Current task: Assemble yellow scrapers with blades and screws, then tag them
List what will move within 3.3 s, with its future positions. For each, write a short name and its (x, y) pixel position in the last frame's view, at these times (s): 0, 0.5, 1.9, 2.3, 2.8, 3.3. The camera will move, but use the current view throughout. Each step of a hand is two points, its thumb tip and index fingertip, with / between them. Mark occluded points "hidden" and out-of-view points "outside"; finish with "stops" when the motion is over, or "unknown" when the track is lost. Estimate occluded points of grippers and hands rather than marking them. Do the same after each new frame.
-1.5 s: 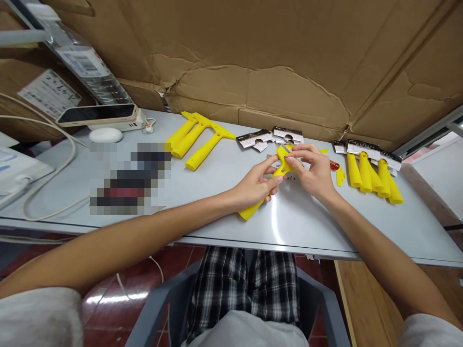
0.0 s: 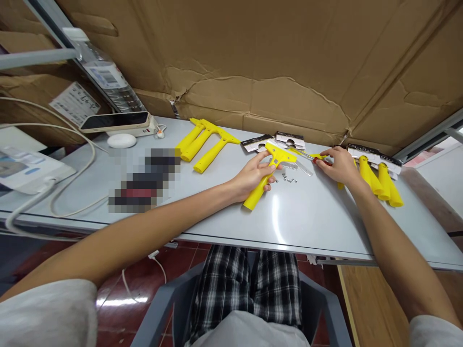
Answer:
red-handled screwdriver: (315, 158) (315, 159) (332, 145) stops
right hand: (318, 160)/(320, 156) (315, 163)/(315, 160) (347, 145)/(358, 142) (343, 148)/(356, 145) stops

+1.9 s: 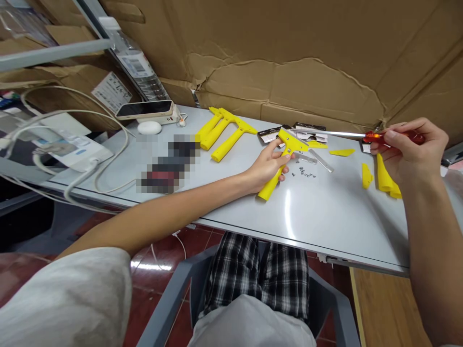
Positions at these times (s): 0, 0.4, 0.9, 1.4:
right hand: (382, 138)/(396, 136) (376, 142)/(393, 139) (372, 141)/(390, 140) (376, 141)/(393, 141)

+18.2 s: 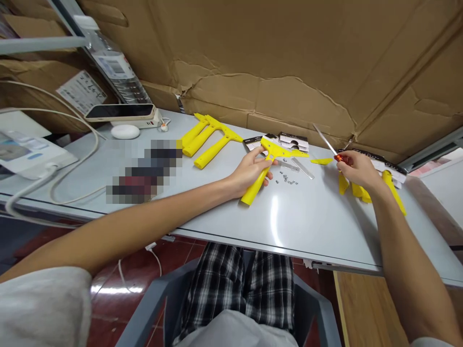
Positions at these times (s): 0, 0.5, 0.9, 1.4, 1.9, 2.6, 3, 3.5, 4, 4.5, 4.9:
yellow scraper with blade: (263, 171) (265, 170) (264, 171) (264, 172) (264, 175) (264, 168) (262, 162) (261, 161) (263, 165) (256, 161) (258, 161)
red-handled screwdriver: (336, 155) (333, 166) (336, 167) (336, 167) (334, 167) (322, 171) stops
black and white card tag: (294, 143) (294, 143) (294, 143) (294, 143) (294, 143) (294, 143) (293, 143) (302, 125) (284, 152) (274, 159) (279, 162)
left hand: (273, 162)/(273, 151) (274, 162)/(275, 151) (274, 162)/(274, 152) (272, 159)/(275, 161) (279, 162)/(271, 156) (277, 156)/(274, 157) (275, 155)/(272, 157) (272, 151)/(269, 155) (273, 153)/(272, 155) (270, 149)/(264, 147) (272, 160)/(266, 149)
right hand: (339, 165)/(336, 160) (333, 173)/(332, 170) (330, 172)/(331, 168) (334, 174)/(333, 169) (332, 173)/(332, 169) (321, 160)/(325, 154) (300, 147)/(300, 142) (311, 135)/(310, 138) (295, 162)/(299, 160) (294, 171)/(289, 170) (296, 163)/(297, 154)

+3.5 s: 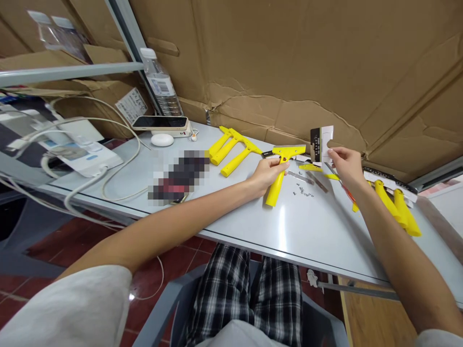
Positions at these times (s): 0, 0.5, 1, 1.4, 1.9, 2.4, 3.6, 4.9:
yellow scraper with blade: (281, 173) (282, 176) (277, 172) (279, 173) (279, 174) (280, 174) (299, 175) (331, 165)
black and white card tag: (322, 144) (310, 167) (302, 173) (307, 176) (310, 178) (311, 186) (321, 192) (324, 182)
left hand: (291, 164)/(289, 168) (292, 166)/(291, 168) (290, 163)/(285, 160) (293, 172)/(287, 162) (297, 163)/(288, 163) (299, 168)/(288, 164) (298, 173)/(299, 173) (299, 180)/(292, 185)
right hand: (326, 152)/(324, 153) (313, 175)/(314, 174) (311, 184)/(306, 183) (314, 177)/(314, 169) (312, 179)/(311, 174) (311, 183)/(310, 180) (309, 179)/(304, 164) (339, 164)/(338, 155)

